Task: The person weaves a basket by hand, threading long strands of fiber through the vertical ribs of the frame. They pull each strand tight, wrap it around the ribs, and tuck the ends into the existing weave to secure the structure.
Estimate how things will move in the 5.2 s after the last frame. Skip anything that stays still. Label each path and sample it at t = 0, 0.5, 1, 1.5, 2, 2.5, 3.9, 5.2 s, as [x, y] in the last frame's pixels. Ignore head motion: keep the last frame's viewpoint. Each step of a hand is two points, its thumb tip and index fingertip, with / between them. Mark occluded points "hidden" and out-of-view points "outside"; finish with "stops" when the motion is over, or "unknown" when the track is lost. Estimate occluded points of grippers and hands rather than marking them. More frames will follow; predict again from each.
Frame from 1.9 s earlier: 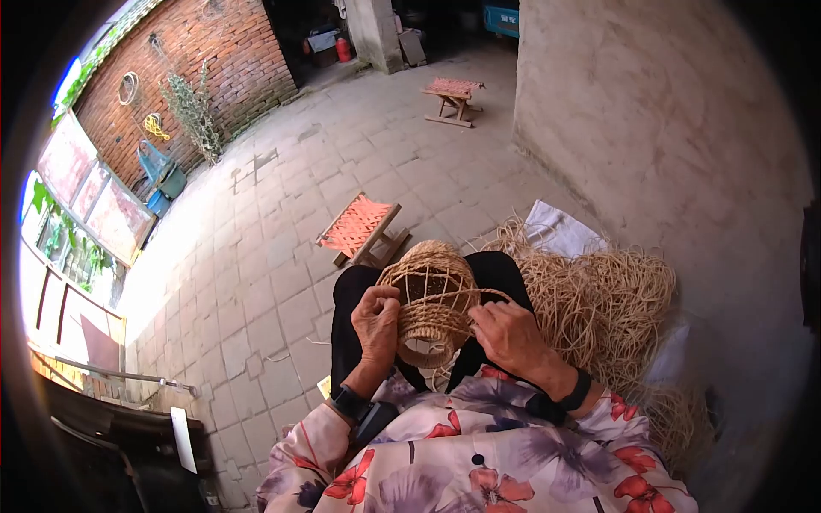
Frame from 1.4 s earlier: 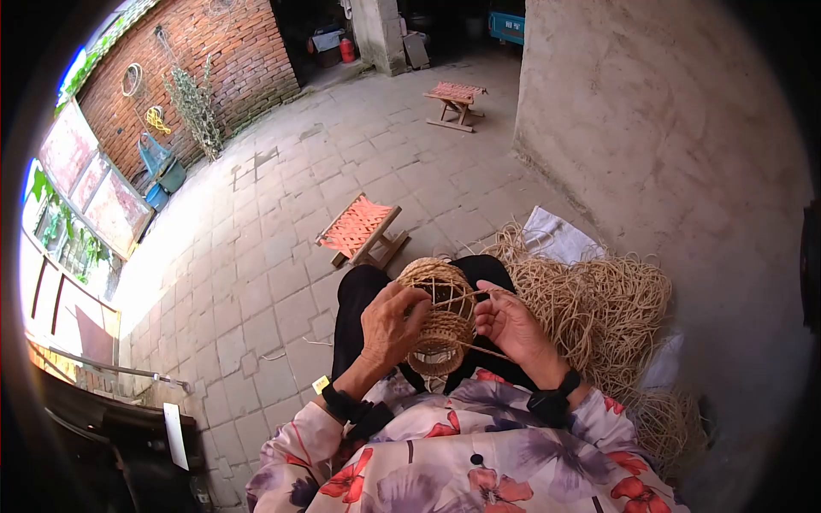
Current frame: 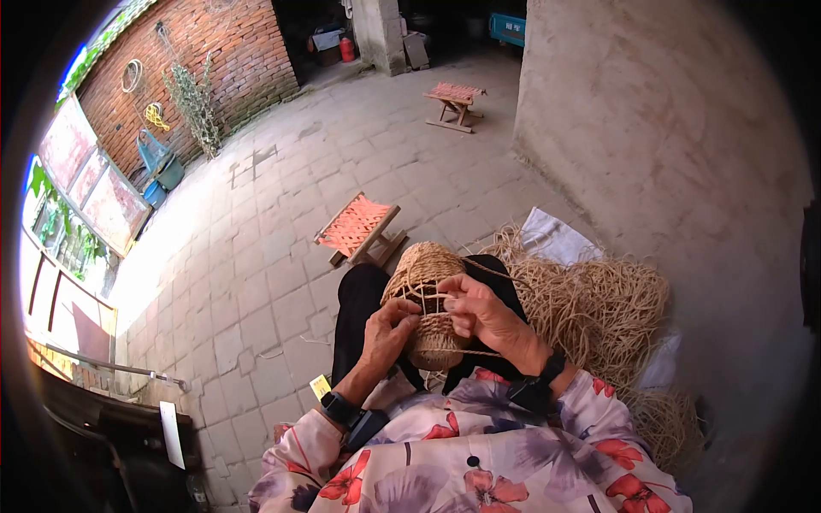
long twisted fiber strand: [444, 296] [471, 285] [447, 282] [442, 270] [450, 270] [445, 254] [456, 301] [456, 294]
left hand: [416, 319]/[416, 313] [441, 313]/[439, 309] [441, 309]/[441, 305] [408, 273]/[404, 269] [389, 261]/[397, 247] [430, 261]/[424, 253] [430, 309]/[428, 307] [439, 317]/[427, 320]
right hand: [453, 304]/[447, 288] [479, 293]/[480, 297] [450, 279]/[449, 279] [448, 303]/[449, 297] [447, 304]/[450, 294] [444, 308]/[446, 300] [470, 306]/[476, 303] [474, 301]/[485, 297]

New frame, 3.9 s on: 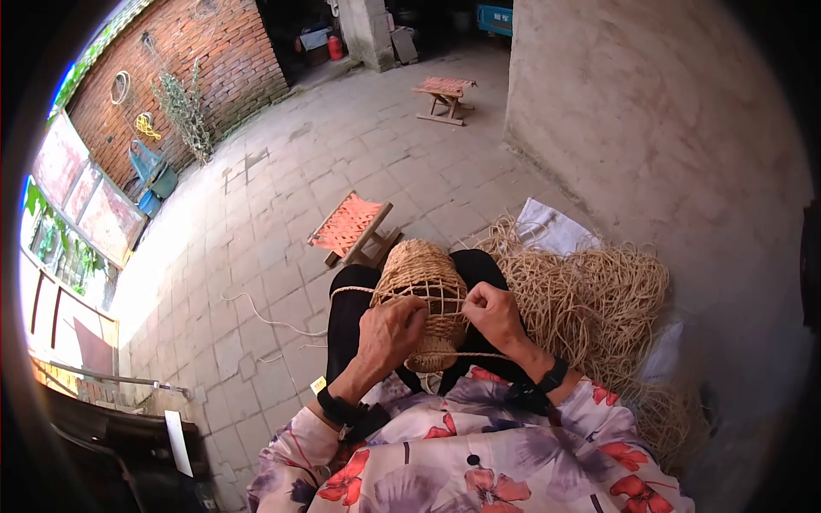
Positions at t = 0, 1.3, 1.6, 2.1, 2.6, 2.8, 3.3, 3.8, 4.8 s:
long twisted fiber strand: [449, 300] [448, 293] [506, 299] [490, 304] [458, 297] [498, 302] [476, 297] [516, 303] [480, 325]
left hand: [422, 310]/[420, 307] [431, 317]/[420, 321] [429, 318]/[421, 321] [428, 315]/[422, 318] [426, 316]/[420, 318] [428, 316]/[423, 317] [427, 315]/[421, 315] [411, 300]/[412, 296] [395, 291]/[394, 292]
right hand: [463, 305]/[470, 301] [467, 299]/[479, 294] [535, 304]/[542, 307] [506, 308]/[517, 314] [469, 302]/[474, 293] [520, 307]/[529, 309] [492, 294]/[499, 285] [621, 307]/[625, 314] [578, 264]/[584, 269]

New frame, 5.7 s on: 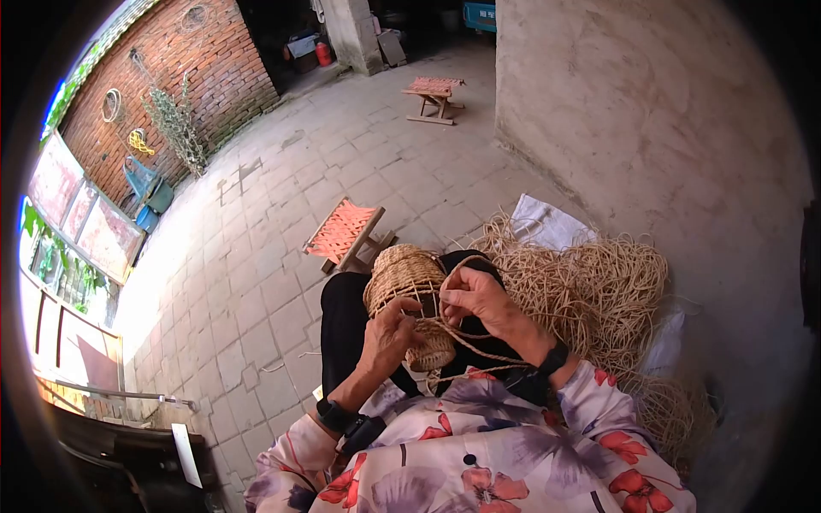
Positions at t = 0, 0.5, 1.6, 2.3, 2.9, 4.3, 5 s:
woven straw basket: [410, 303] [407, 293] [414, 292] [428, 298] [395, 286] [305, 294] [304, 289]
long twisted fiber strand: [459, 267] [474, 263] [458, 292] [475, 296] [441, 332] [361, 309] [347, 357]
left hand: [410, 320]/[416, 310] [406, 312]/[406, 303] [416, 321]/[415, 321] [398, 316]/[401, 317] [340, 317]/[353, 318] [300, 331]/[311, 334] [307, 330]/[318, 331]
right hand: [445, 293]/[447, 293] [425, 293]/[426, 284] [471, 295]/[474, 289] [493, 301]/[496, 301] [473, 352]/[479, 343] [389, 274]/[385, 280] [344, 300]/[345, 291]

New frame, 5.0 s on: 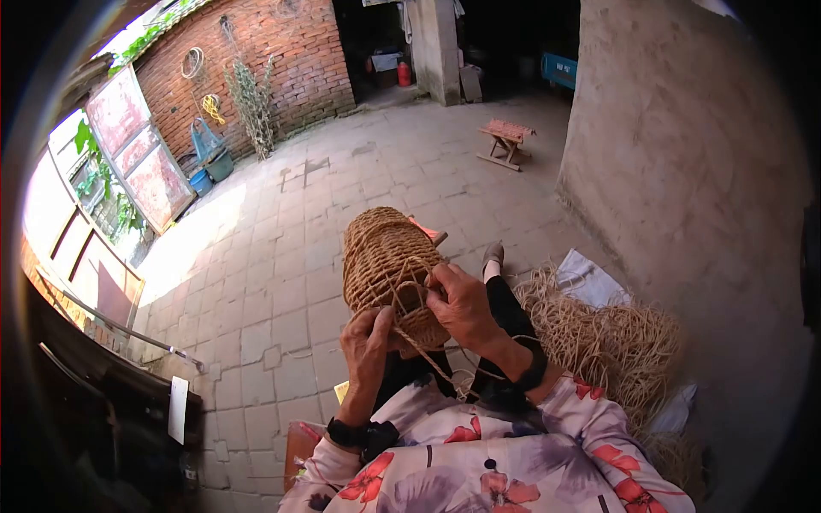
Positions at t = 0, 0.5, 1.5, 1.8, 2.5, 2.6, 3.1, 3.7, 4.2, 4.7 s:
long twisted fiber strand: [417, 344] [408, 353] [478, 314] [450, 311] [447, 313] [446, 319] [477, 307] [486, 285] stops
left hand: [388, 310]/[393, 316] [374, 299]/[381, 311] [358, 301]/[364, 319] [361, 302]/[366, 320] [361, 301]/[366, 322] [362, 302]/[368, 322] [349, 296]/[364, 312] [358, 313]/[368, 316] [404, 302]/[402, 296] [412, 313]/[409, 309]
right hand: [428, 293]/[433, 285] [428, 293]/[434, 279] [523, 290]/[530, 278] [466, 318]/[472, 324] [462, 317]/[467, 304] [452, 325]/[460, 334] [522, 293]/[528, 295] [468, 285]/[451, 291] [447, 296]/[438, 307] [431, 289]/[426, 286]

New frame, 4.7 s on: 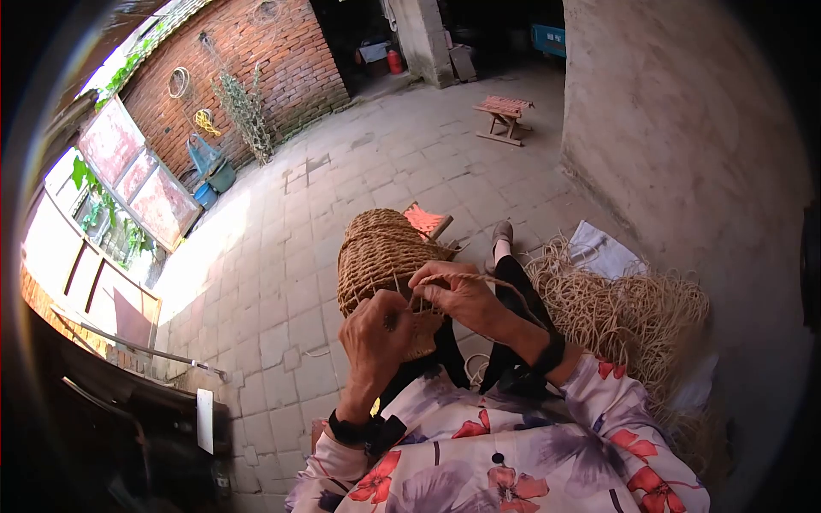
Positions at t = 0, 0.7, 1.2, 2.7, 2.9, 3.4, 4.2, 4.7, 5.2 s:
woven straw basket: [387, 276] [384, 277] [376, 291] [376, 288] [378, 287] [385, 283] [385, 283] [396, 282] [387, 283]
long twisted fiber strand: [477, 277] [457, 324] [442, 347] [440, 305] [442, 297] [443, 313] [445, 293] [449, 306] [447, 309]
left hand: [404, 311]/[401, 308] [395, 323]/[394, 320] [380, 328]/[381, 314] [372, 330]/[378, 331] [383, 336]/[389, 336] [387, 330]/[396, 337] [381, 328]/[390, 339] [388, 328]/[395, 337] [361, 314]/[370, 323]
right hand: [422, 284]/[416, 282] [415, 310]/[416, 297] [404, 324]/[400, 317] [467, 302]/[450, 302] [461, 281]/[451, 277] [423, 300]/[422, 292] [424, 304]/[422, 296] [438, 307]/[445, 294] [490, 313]/[469, 297]

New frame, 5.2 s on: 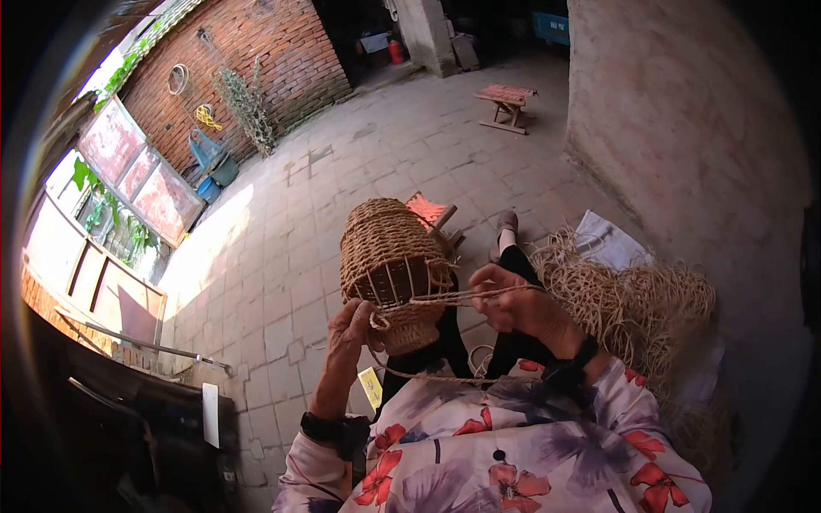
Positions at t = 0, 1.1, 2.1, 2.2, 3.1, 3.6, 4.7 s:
long twisted fiber strand: [455, 298] [456, 301] [481, 270] [478, 270] [464, 315] [473, 318] [446, 319]
left hand: [368, 303]/[377, 312] [365, 315]/[379, 321] [392, 323]/[406, 331] [391, 324]/[404, 332] [358, 312]/[371, 320] [369, 316]/[384, 322] [359, 288]/[355, 299]
right hand: [499, 301]/[478, 284] [482, 302]/[462, 318] [455, 290]/[463, 292] [452, 292]/[457, 292] [471, 281]/[470, 283] [445, 287]/[452, 290] [444, 300]/[453, 307]

